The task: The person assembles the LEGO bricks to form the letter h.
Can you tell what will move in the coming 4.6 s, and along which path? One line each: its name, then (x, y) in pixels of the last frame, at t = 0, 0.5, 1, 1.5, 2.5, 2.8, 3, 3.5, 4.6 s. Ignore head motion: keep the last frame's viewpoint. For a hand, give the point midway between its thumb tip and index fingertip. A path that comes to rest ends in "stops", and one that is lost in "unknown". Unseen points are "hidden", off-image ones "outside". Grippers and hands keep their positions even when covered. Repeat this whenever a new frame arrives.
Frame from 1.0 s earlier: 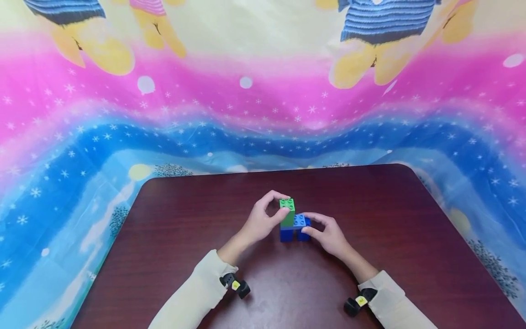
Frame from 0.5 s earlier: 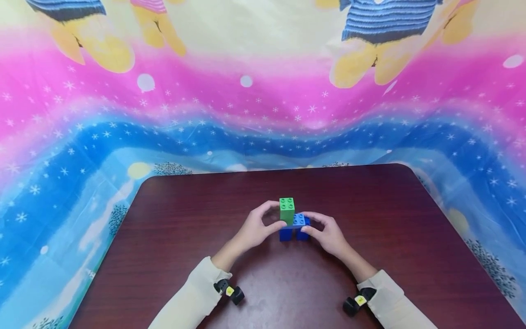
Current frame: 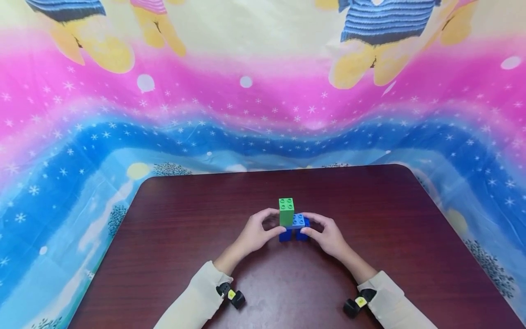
green and blue LEGO h-shaped assembly: (292, 224) (291, 219) (289, 212) (287, 208) stops
left hand: (288, 223) (286, 217) (284, 209) (282, 205) (283, 214) (283, 215) (284, 215) stops
right hand: (303, 222) (304, 219) (303, 214) (302, 210) (303, 213) (303, 213) (304, 212) (303, 211) (304, 207)

